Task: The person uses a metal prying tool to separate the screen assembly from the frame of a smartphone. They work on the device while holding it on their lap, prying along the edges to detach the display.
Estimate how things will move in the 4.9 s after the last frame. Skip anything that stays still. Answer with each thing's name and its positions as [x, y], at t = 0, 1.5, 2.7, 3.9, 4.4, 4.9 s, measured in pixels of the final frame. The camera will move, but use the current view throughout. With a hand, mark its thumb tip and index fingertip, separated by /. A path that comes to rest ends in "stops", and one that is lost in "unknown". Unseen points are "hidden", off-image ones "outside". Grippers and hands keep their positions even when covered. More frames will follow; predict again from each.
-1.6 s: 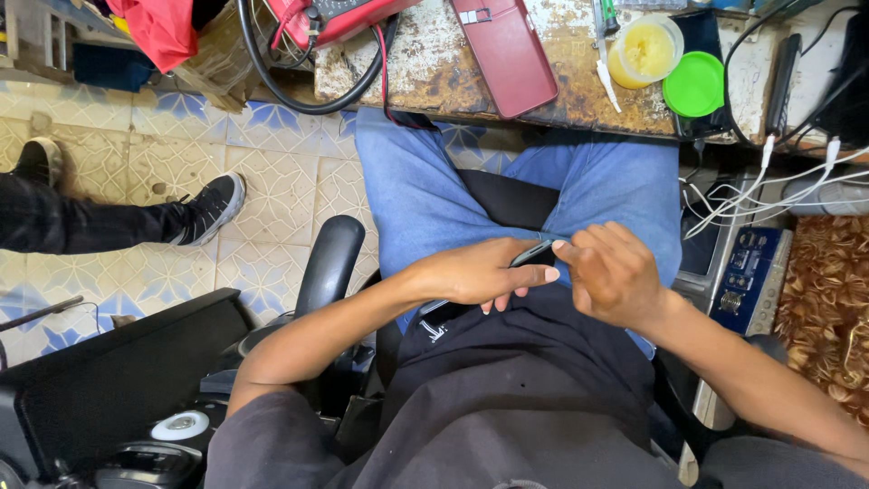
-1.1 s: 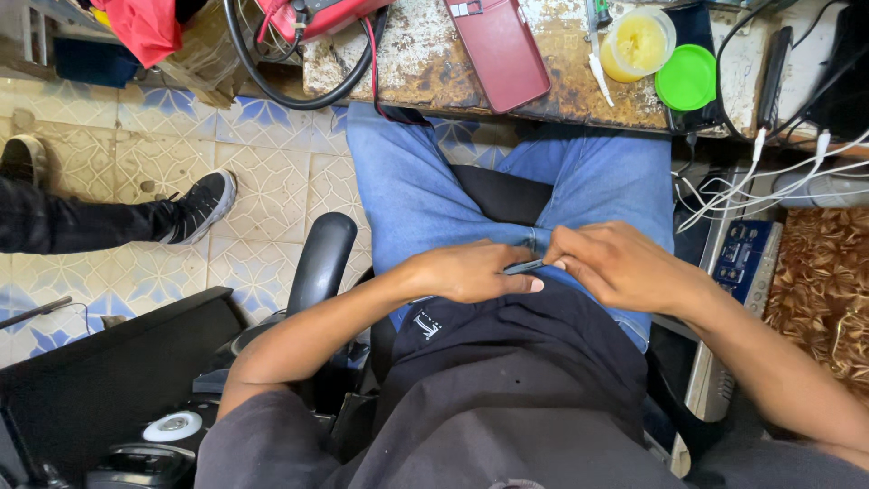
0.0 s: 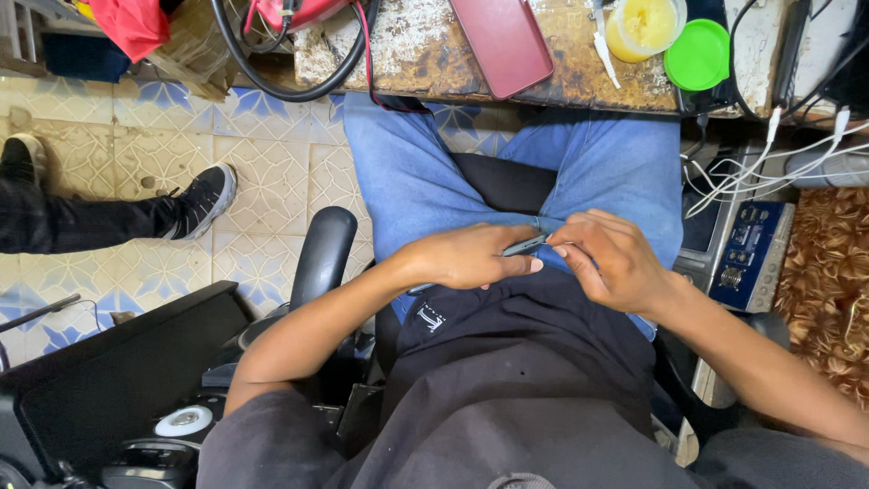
black smartphone with cracked screen: [521, 247] [517, 240] [557, 244] [551, 251] [537, 255] [531, 256]
left hand: [540, 268]/[532, 267] [534, 271]/[530, 268] [565, 263]/[608, 239] [576, 275]/[614, 244] [563, 287]/[584, 253] [559, 283]/[560, 272]
right hand: [559, 251]/[553, 246] [549, 242]/[551, 242] [589, 255]/[576, 243] [583, 261]/[574, 251] [574, 257]/[571, 249] [572, 256]/[562, 253]

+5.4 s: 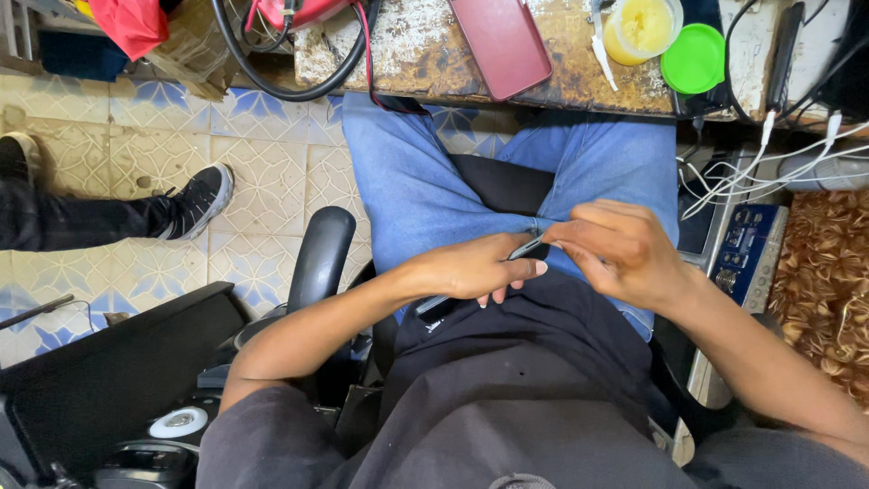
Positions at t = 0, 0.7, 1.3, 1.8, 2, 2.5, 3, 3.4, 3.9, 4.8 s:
black smartphone with cracked screen: [517, 251] [508, 251] [545, 147] [408, 143] [405, 149] [408, 147] [404, 136] [395, 137] [400, 127] [393, 134]
left hand: [544, 275]/[534, 284] [541, 284]/[550, 251] [478, 146]/[523, 161] [440, 190]/[448, 134] [447, 194]/[456, 141] [460, 196]/[474, 147] [456, 174]/[474, 137] [445, 144]/[452, 112] [421, 135]/[435, 103] [421, 142]/[433, 108]
right hand: [558, 244]/[542, 241] [550, 251]/[534, 244] [639, 181]/[647, 172] [523, 197]/[525, 190] [524, 207]/[520, 195] [532, 202]/[524, 192] [520, 192]/[506, 183] [508, 169]/[500, 163] [527, 178]/[525, 165] [526, 179]/[520, 172]

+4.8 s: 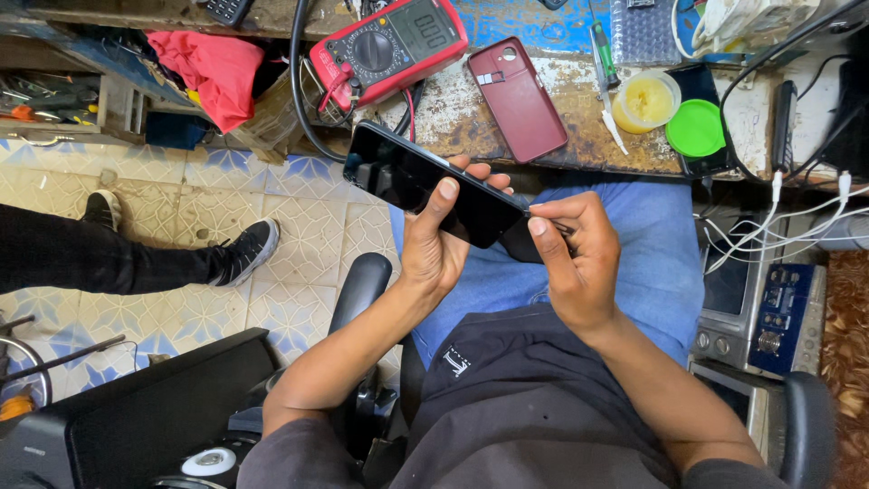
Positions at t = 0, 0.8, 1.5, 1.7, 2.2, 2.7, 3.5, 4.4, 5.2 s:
black smartphone with cracked screen: [434, 185] [425, 194] [429, 192] [443, 200] [596, 226] [548, 292] [545, 292] [544, 277] [541, 277]
thin metal prying tool: [554, 224] [512, 207] [541, 198] [554, 195] [579, 213] [614, 239] hidden [617, 249] [611, 247]
left hand: [457, 191]/[467, 165] [461, 194]/[464, 172] [439, 190]/[458, 162] [451, 213]/[468, 162] [549, 337]/[600, 258] [546, 294]/[610, 285] [544, 286]/[618, 274] [531, 267]/[609, 245] [527, 265]/[603, 243]
right hand: [545, 221]/[540, 216] [526, 211]/[517, 204] [529, 202]/[523, 191] [544, 195]/[544, 192] [704, 172]/[714, 167] [627, 248]/[629, 245] [591, 291]/[581, 286] [605, 260]/[595, 257] [602, 257]/[592, 253]

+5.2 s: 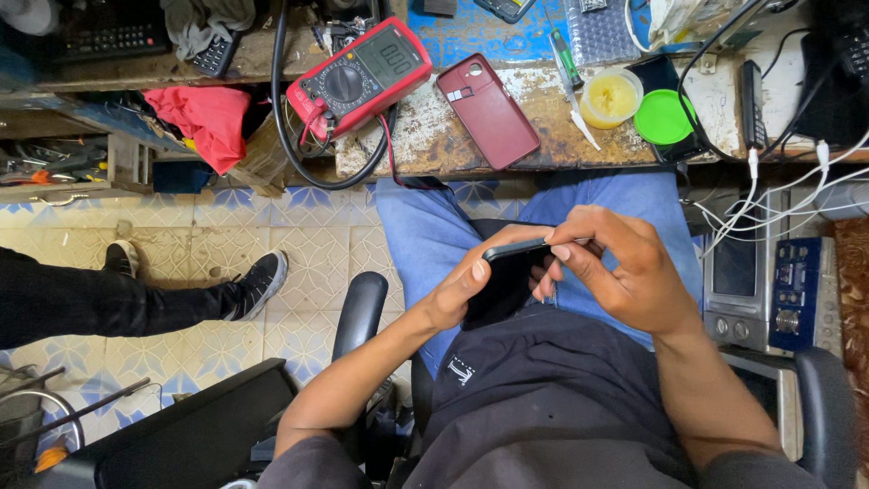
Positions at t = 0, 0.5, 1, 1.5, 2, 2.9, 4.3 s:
black smartphone with cracked screen: [506, 277] [504, 275] [510, 276] [502, 280] [499, 278] [505, 268] [483, 267]
thin metal prying tool: [570, 242] [578, 231] [586, 222] [574, 232] [565, 235] hidden [551, 239]
left hand: [488, 267]/[564, 239] [491, 248]/[551, 220] [509, 261]/[563, 231] [453, 251]/[568, 245] [455, 259]/[556, 236] [487, 260]/[549, 224] [439, 213]/[517, 214]
right hand: [563, 252]/[553, 250] [547, 229]/[543, 237] [559, 237]/[552, 239] [549, 254]/[539, 241] [560, 249]/[546, 240] [568, 233]/[560, 231] [531, 244]/[519, 234]

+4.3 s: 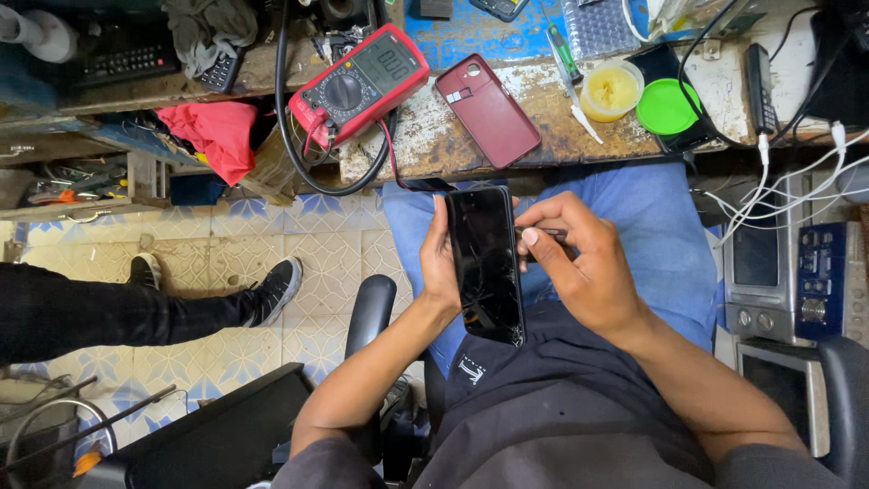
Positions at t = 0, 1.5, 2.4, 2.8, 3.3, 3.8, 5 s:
black smartphone with cracked screen: [485, 265] [466, 249] [460, 246] [455, 245] [464, 242] [465, 246] [455, 241]
thin metal prying tool: [549, 234] [533, 243] [529, 247] [525, 241] [525, 232] [526, 224] [523, 243]
left hand: [439, 212]/[516, 210] [402, 209]/[475, 184] [390, 219]/[475, 199] [383, 221]/[462, 189] [396, 222]/[480, 200] [396, 221]/[484, 200] [384, 210]/[480, 198]
right hand: [528, 239]/[517, 230] [516, 246]/[507, 236] [517, 254]/[508, 248] [514, 245]/[509, 240] [509, 242]/[506, 233] [517, 235]/[510, 232] [510, 249]/[503, 241]

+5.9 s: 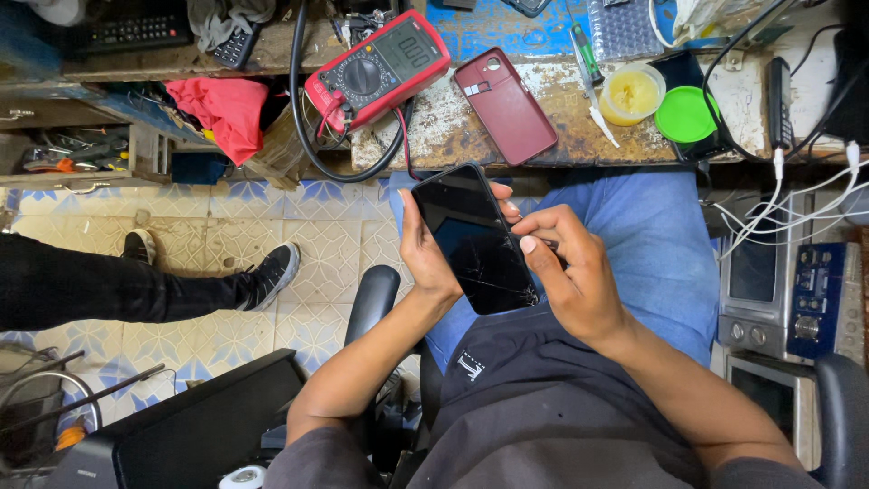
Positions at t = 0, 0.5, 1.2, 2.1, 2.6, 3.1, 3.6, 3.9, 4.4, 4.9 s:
black smartphone with cracked screen: [474, 239] [475, 233] [470, 230] [466, 228] [469, 227] [461, 222] [452, 218] [457, 217] [439, 205] [437, 197]
thin metal prying tool: [545, 242] [539, 233] [537, 234] [536, 231] [541, 239] [540, 248] [537, 235] [535, 228] [526, 233] [528, 246]
left hand: [402, 201]/[507, 198] [409, 205]/[500, 191] [399, 195]/[496, 186] [390, 211]/[481, 180] [405, 194]/[482, 180] [385, 189]/[473, 168] [378, 193]/[466, 167] [384, 194]/[470, 171] [369, 176]/[443, 152] [374, 192]/[456, 161]
right hand: [535, 248]/[520, 239] [530, 241]/[520, 236] [522, 240]/[512, 233] [526, 234]/[519, 231] [528, 242]/[515, 236] [526, 250]/[514, 245] [517, 249]/[510, 241] [522, 237]/[515, 232] [511, 239]/[504, 229] [520, 251]/[516, 226]

